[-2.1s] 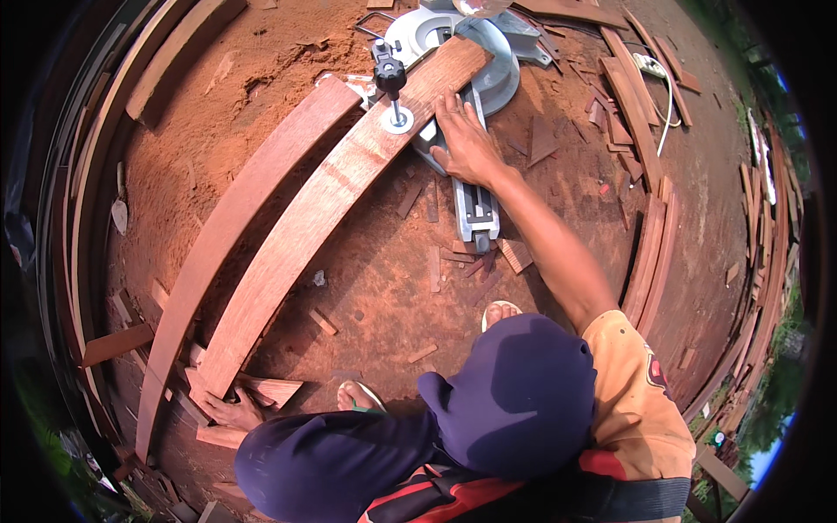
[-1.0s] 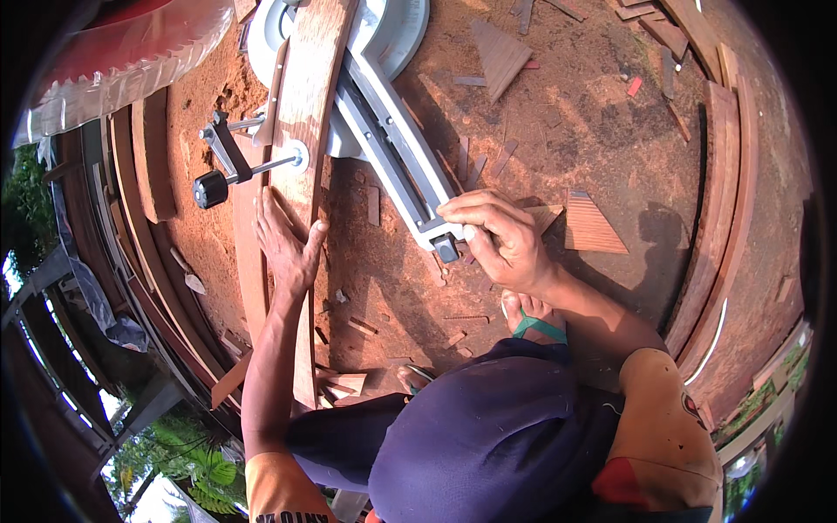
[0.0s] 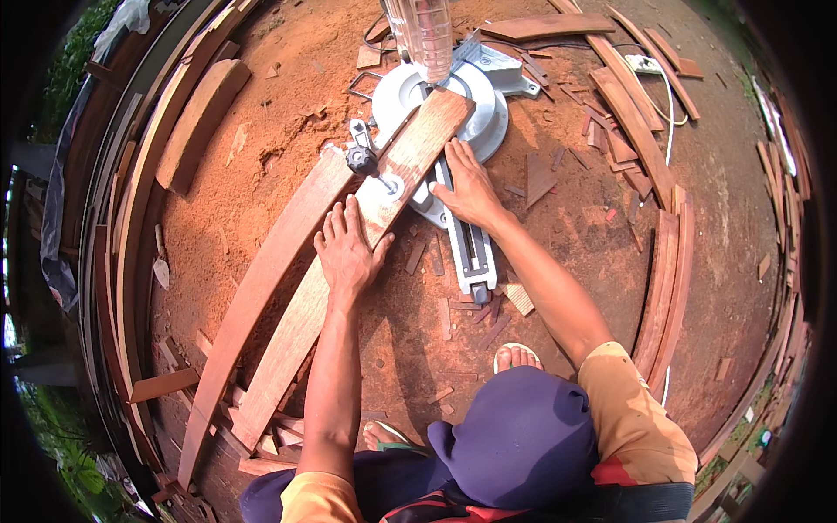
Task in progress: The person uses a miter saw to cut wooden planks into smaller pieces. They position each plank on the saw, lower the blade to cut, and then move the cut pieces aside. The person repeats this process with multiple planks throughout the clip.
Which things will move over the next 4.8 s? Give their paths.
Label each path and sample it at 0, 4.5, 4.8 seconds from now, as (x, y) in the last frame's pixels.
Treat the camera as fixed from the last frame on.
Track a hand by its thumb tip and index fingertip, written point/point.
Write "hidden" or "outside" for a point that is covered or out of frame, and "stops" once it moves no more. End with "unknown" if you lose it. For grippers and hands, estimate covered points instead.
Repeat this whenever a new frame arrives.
light reddish wooden plank: (343, 248) (327, 302) (338, 284)
miter saw with blue handle: (438, 72) (426, 17) (467, 11)
left hand: (389, 236)/(348, 196) (401, 221)/(391, 184) (402, 233)/(396, 194)

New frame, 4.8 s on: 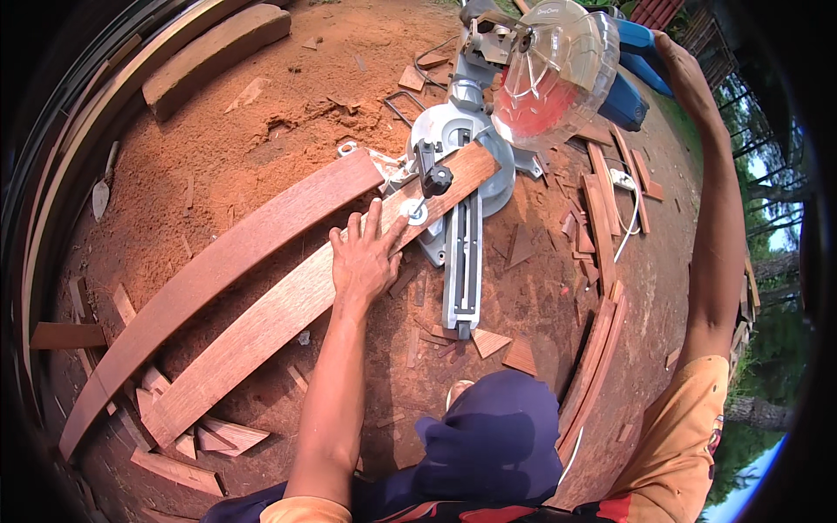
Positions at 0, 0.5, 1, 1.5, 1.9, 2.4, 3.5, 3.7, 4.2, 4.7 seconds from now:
light reddish wooden plank: (314, 285) (302, 291) (303, 304) (321, 292) (314, 295) (306, 293) (285, 296) (290, 297) (300, 301) (267, 317)
miter saw with blue handle: (536, 92) (514, 127) (504, 177) (509, 173) (541, 128) stops
hold-down clamp with black knob: (437, 179) (437, 179) (437, 179) (437, 179) (437, 179) (437, 179) (437, 179) (428, 174) (431, 168) (420, 175)
left hand: (396, 254)/(405, 216) (392, 255)/(396, 215) (419, 251)/(396, 180) (418, 247)/(398, 184) (415, 255)/(394, 181) (412, 248)/(394, 177) (408, 240)/(390, 174) (418, 236)/(396, 177) (424, 234)/(402, 176) (441, 234)/(413, 166)
right hand: (654, 37)/(638, 37) (604, 174)/(604, 119) (607, 259)/(613, 224) (622, 267)/(640, 222) (566, 320)/(589, 295) (424, 225)/(425, 244) (447, 209)/(440, 188) (447, 186)/(432, 170) (435, 179)/(446, 167) (431, 160)/(451, 135)

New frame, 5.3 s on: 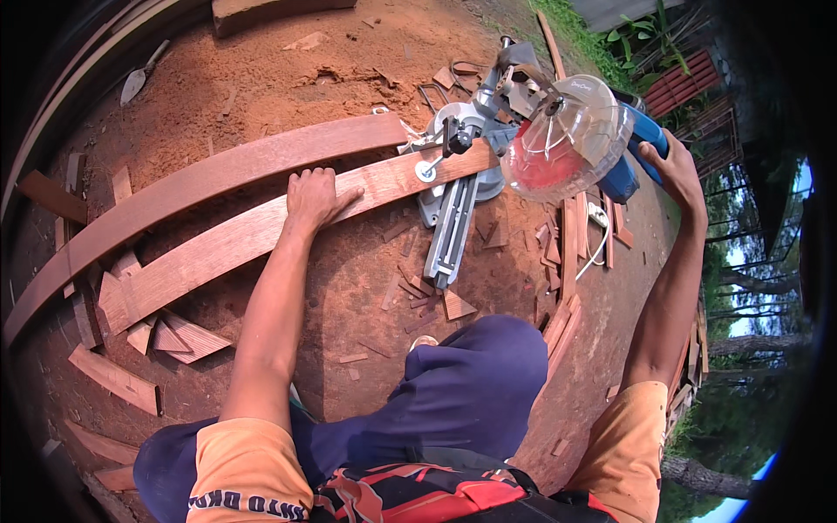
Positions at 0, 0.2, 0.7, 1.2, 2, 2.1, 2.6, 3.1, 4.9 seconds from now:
light reddish wooden plank: (281, 222) (271, 229) (276, 232) (273, 231) (271, 235) (269, 235) (273, 233) (296, 221) (307, 214)
miter saw with blue handle: (543, 137) (526, 159) (501, 203) (493, 201) (497, 197) (498, 193) (495, 176) (500, 163) (526, 114)
left hand: (364, 196)/(330, 177) (353, 186)/(322, 192) (352, 187)/(323, 192) (352, 186)/(324, 195) (354, 188)/(324, 196) (355, 188)/(324, 196) (352, 188)/(322, 196) stops
right hand: (638, 141)/(643, 135) (609, 211)/(618, 181) (539, 293)/(555, 267) (524, 289)/(539, 265) (531, 283)/(544, 269) (530, 276)/(544, 265) (533, 249)/(544, 245) (538, 227)/(548, 221) (507, 244)/(508, 238)

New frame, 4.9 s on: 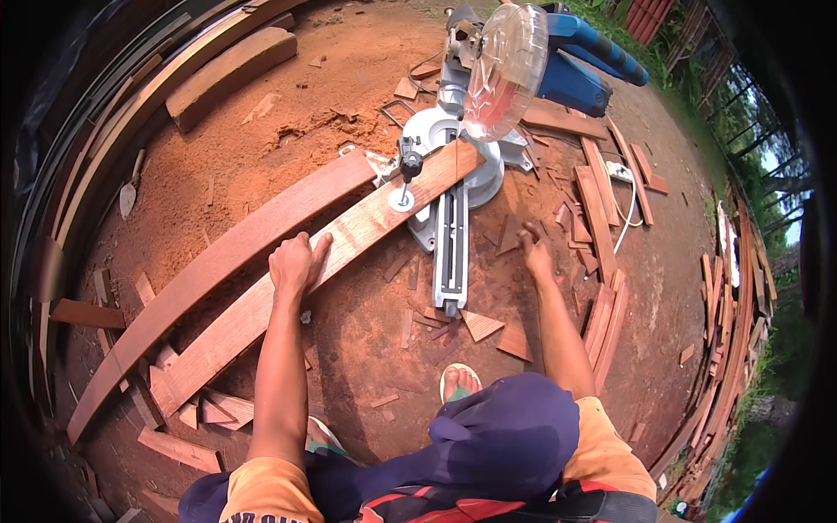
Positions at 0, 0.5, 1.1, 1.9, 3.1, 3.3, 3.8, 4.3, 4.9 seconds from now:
light reddish wooden plank: (301, 272) (323, 243) (312, 254) (267, 296) (267, 290) (255, 299) (249, 423) (241, 509) hidden
hold-down clamp with black knob: (411, 165) (411, 165) (411, 165) (414, 155) (414, 148) (409, 152) (405, 150) (392, 171) (392, 171)
triangular wood offcut: hidden (459, 159) (513, 249) hidden hidden hidden hidden hidden (534, 263)
long reddish-brown wooden plank: (600, 327) (600, 327) (600, 327) hidden hidden hidden hidden hidden (574, 388)
left hand: (330, 237)/(306, 252) (319, 234)/(295, 254) (317, 235)/(293, 256) (335, 228)/(314, 237) (338, 221)/(321, 236) (337, 220)/(322, 233) (279, 382)/(262, 401) (214, 492)/(223, 512) (168, 385)/(157, 376)
right hand: (520, 231)/(521, 223) (471, 162)/(478, 157) (524, 230)/(535, 233) (403, 147)/(435, 142) (425, 141)/(434, 138) (428, 139)/(426, 137) (428, 141)/(421, 142) (429, 158)/(408, 148) (554, 404)/(584, 393)

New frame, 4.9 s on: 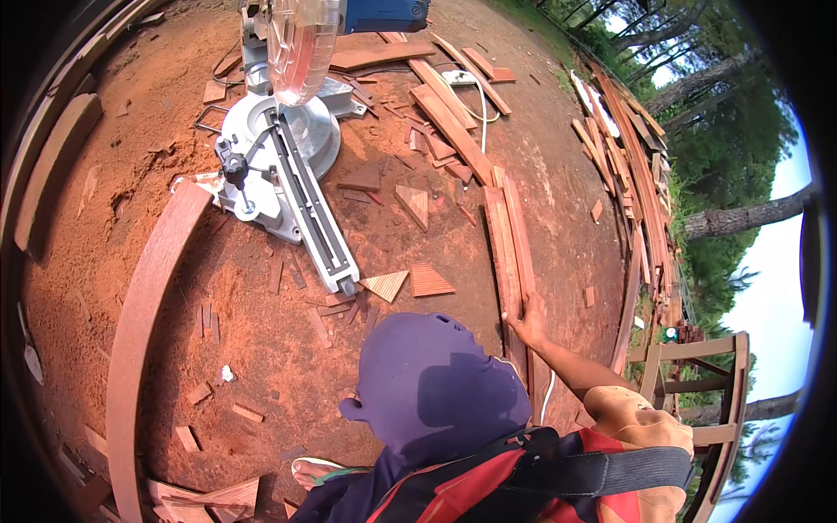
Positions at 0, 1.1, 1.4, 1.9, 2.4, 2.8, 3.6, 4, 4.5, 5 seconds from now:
long reddish-brown wooden plank: (513, 294) (548, 289) (503, 279) (509, 294) (497, 338) (497, 338) (497, 338) (497, 338) (483, 398) (583, 378)
left hand: (175, 520)/(162, 519) (270, 301)/(273, 275) (318, 353)/(314, 340) (239, 336)/(235, 347) (434, 505)/outside (460, 506)/(466, 516) (519, 344)/(499, 358) (593, 356)/(585, 363) (627, 339)/(626, 340) (613, 417)/(588, 400)
right hand: (502, 316)/(525, 292) (532, 344)/(560, 336) (495, 351)/(530, 323) (500, 374)/(528, 342) (433, 387)/(421, 373) (600, 414)/(563, 380) (646, 330)/(631, 324) (584, 298)/(557, 293) (485, 269)/(446, 293) (620, 266)/(583, 277)

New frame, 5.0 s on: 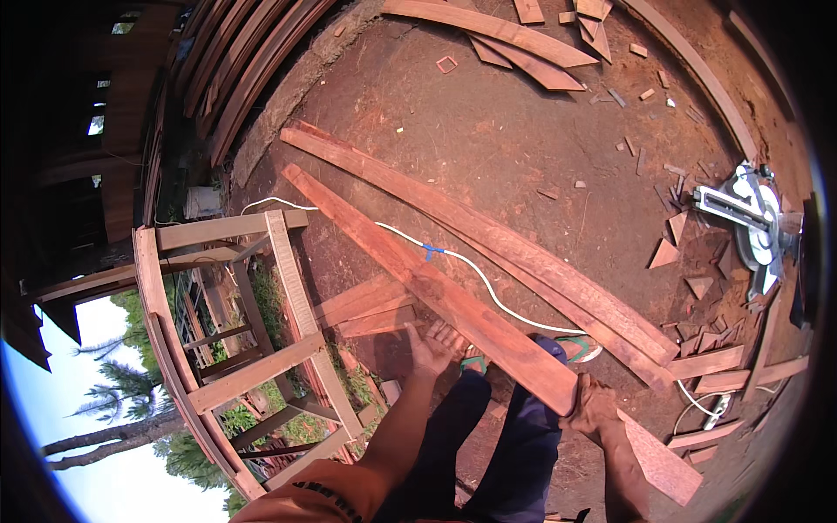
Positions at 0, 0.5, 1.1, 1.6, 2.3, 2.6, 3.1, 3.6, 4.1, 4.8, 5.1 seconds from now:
long reddish-brown wooden plank: (484, 327) (470, 387) (523, 198) (553, 151) (576, 115) (603, 110) (623, 61) (650, 97) (652, 94) (661, 103) (654, 94)
left hand: (406, 324)/(441, 321) (413, 313)/(423, 318) (547, 253)/(549, 258) (565, 183)/(582, 209) outside outside outside outside/(558, 10) (615, 27)/(599, 20) (687, 149)/(708, 128) (687, 148)/(709, 128)
right hand: (561, 424)/(584, 381) (541, 509)/(581, 472) (546, 501)/(582, 488) (554, 478)/(594, 471) (638, 145)/(681, 131) (655, 130)/(685, 113) (710, 158)/(711, 139) (706, 153)/(715, 141) (682, 142)/(712, 140) (762, 172)/(774, 194) (761, 166)/(767, 188)

